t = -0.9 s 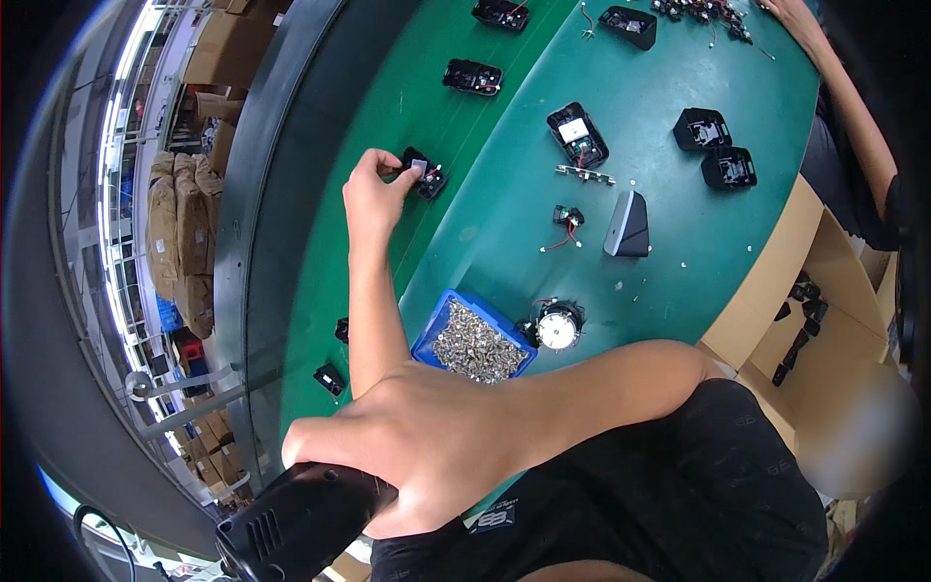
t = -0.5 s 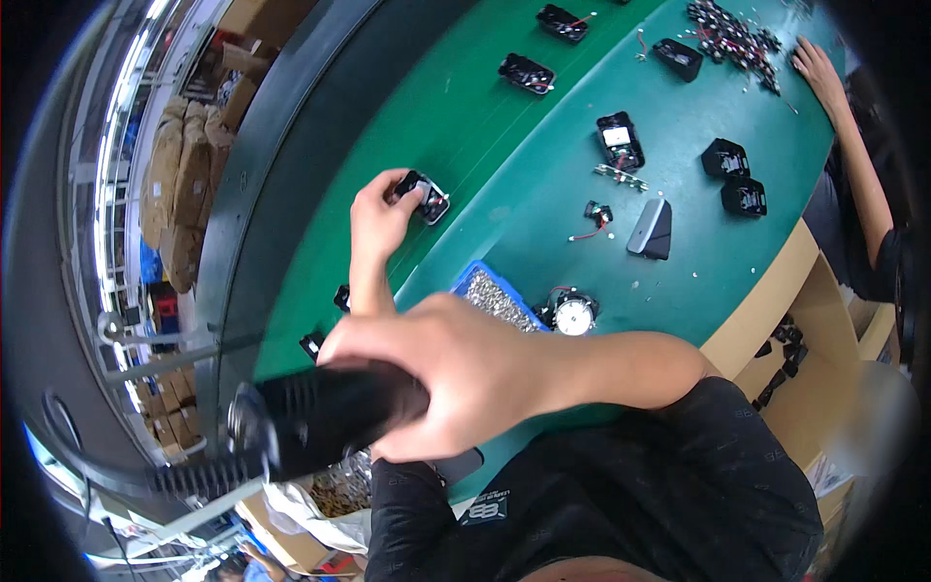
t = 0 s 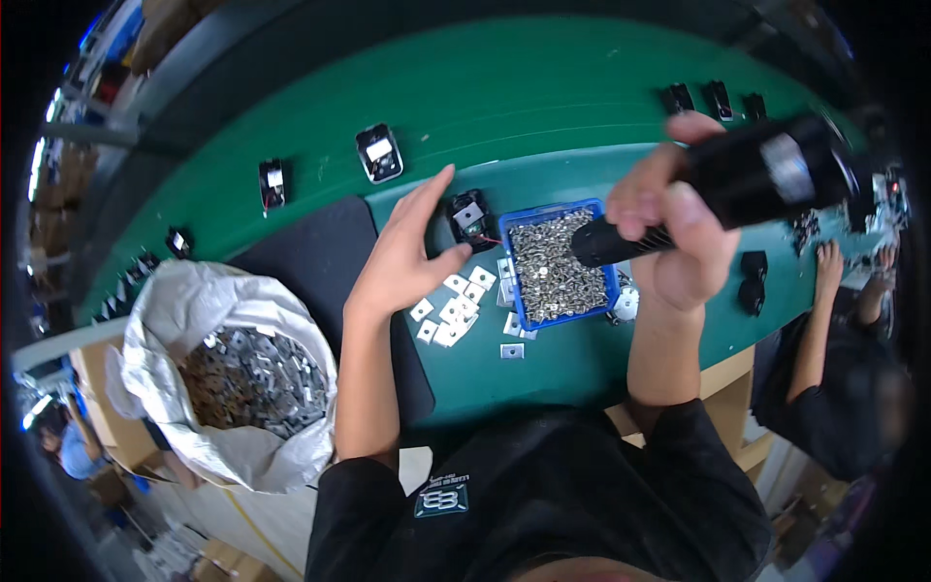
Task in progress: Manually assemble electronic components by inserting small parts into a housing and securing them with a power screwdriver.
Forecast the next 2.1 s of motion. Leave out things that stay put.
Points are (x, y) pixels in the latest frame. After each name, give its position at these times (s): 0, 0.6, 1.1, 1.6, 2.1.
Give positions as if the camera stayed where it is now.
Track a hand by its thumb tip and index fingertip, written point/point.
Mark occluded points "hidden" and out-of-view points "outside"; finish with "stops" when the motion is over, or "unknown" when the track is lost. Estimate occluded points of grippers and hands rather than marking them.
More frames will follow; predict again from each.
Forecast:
black power screwdriver: (720, 186) (552, 178) (532, 180) (582, 218) (642, 231)
black plastic housing with red wire: (470, 221) (478, 230) (475, 229) (474, 225) (463, 141)
small square metal plate: (468, 215) (478, 216) (475, 217) (473, 215) (457, 138)
left hand: (465, 254)/(452, 172) (491, 262)/(475, 188) (490, 261)/(476, 188) (485, 257)/(472, 186) (477, 172)/(444, 105)
right hand: (673, 200)/(657, 112) (532, 169)/(568, 96) (506, 179)/(550, 121) (608, 235)/(636, 119) (647, 223)/(680, 135)

